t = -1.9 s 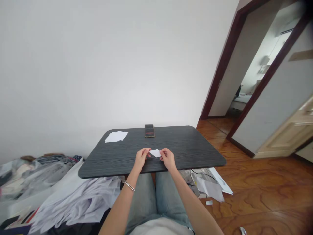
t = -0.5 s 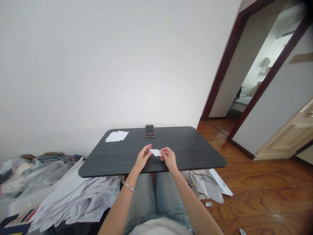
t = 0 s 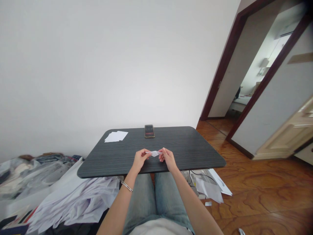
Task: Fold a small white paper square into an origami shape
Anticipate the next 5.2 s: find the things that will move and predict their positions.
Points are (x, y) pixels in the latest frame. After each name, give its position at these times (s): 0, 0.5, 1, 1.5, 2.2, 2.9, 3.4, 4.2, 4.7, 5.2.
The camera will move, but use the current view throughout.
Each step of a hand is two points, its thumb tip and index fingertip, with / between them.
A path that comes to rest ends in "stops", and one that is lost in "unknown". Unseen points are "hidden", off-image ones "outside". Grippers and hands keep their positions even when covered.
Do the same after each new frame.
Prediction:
folded white origami paper: (155, 153) (156, 153) (155, 152) (155, 152) (153, 153) (153, 153) (156, 153) (162, 158) (164, 158) (161, 156)
left hand: (152, 153)/(152, 154) (153, 154)/(151, 156) (150, 150)/(151, 151) (150, 151)/(151, 151) (153, 154)/(152, 152) (151, 152)/(152, 150) (151, 152)/(152, 153) (153, 158)/(154, 158) (154, 160)/(155, 161) (153, 156)/(154, 153)
right hand: (162, 148)/(159, 153) (159, 152)/(160, 156) (159, 152)/(161, 157) (159, 152)/(160, 155) (156, 154)/(157, 157) (157, 153)/(157, 156) (160, 152)/(159, 154) (166, 160)/(166, 162) (168, 160)/(167, 163) (166, 155)/(165, 159)

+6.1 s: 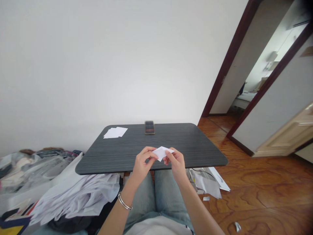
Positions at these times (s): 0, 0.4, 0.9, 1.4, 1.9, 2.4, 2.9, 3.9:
folded white origami paper: (161, 153) (161, 152) (157, 155) (152, 153) (152, 155) stops
left hand: (156, 156)/(159, 160) (155, 158)/(157, 154) (154, 153)/(153, 150) (148, 154)/(150, 149) (148, 156)/(151, 155) (150, 161)/(151, 159) stops
right hand: (166, 151)/(166, 156) (166, 150)/(167, 155) (161, 152)/(162, 156) (155, 155)/(154, 153) (158, 156)/(156, 158) (156, 159)/(155, 159) (155, 159)/(155, 160) (155, 159)/(153, 161)

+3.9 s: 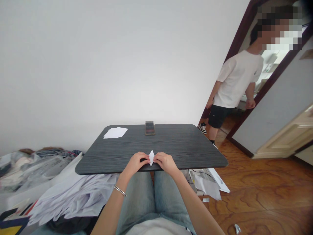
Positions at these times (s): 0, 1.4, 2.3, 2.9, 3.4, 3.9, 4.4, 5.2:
left hand: (150, 162)/(151, 162) (148, 161)/(151, 163) (149, 157)/(151, 158) (149, 158)/(152, 156) stops
right hand: (155, 160)/(153, 162) (155, 159)/(154, 161) (158, 159)/(154, 154) (158, 157)/(155, 158) stops

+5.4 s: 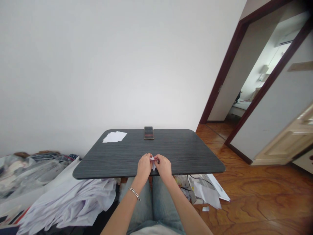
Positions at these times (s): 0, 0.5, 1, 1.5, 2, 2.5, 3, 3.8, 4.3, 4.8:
folded white origami paper: (153, 162) (154, 164) (153, 163) (153, 164) (153, 159) (155, 158) (155, 159) (156, 158) stops
left hand: (151, 160)/(153, 159) (152, 160)/(154, 160) (150, 159)/(153, 159) (151, 160)/(152, 162) (150, 157)/(151, 158) (152, 157)/(154, 152) (149, 158)/(156, 157) (151, 160)/(156, 159) (154, 159)/(156, 155) (154, 159)/(156, 155)

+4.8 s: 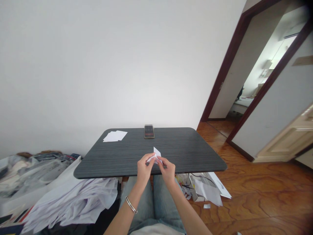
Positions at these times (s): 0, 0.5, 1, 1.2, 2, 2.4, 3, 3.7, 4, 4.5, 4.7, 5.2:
folded white origami paper: (156, 155) (157, 154) (158, 155) (158, 155) (157, 155) (156, 156) (156, 159) (153, 162) (152, 160) stops
left hand: (154, 158)/(156, 155) (153, 159)/(154, 152) (153, 159)/(154, 153) (152, 159)/(153, 153) (151, 159)/(152, 155) (153, 158)/(156, 156) (155, 164)/(156, 153) (152, 166)/(154, 166) (150, 163)/(153, 163) (151, 163)/(154, 163) (151, 164)/(154, 164) (152, 162)/(153, 164)

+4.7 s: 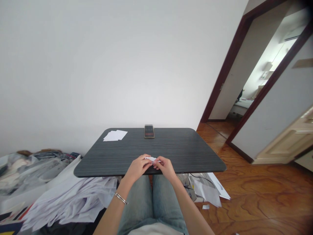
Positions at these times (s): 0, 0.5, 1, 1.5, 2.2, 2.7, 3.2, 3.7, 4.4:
left hand: (151, 164)/(154, 163) (152, 161)/(153, 163) (151, 159)/(148, 149) (151, 159)/(152, 150) (153, 157)/(152, 150) (152, 156)/(153, 150) (151, 158)/(153, 155) stops
right hand: (154, 161)/(154, 163) (156, 159)/(157, 162) (156, 159)/(157, 162) (154, 160)/(156, 155) (153, 158)/(156, 158) (152, 160)/(154, 162) (157, 157)/(157, 154) stops

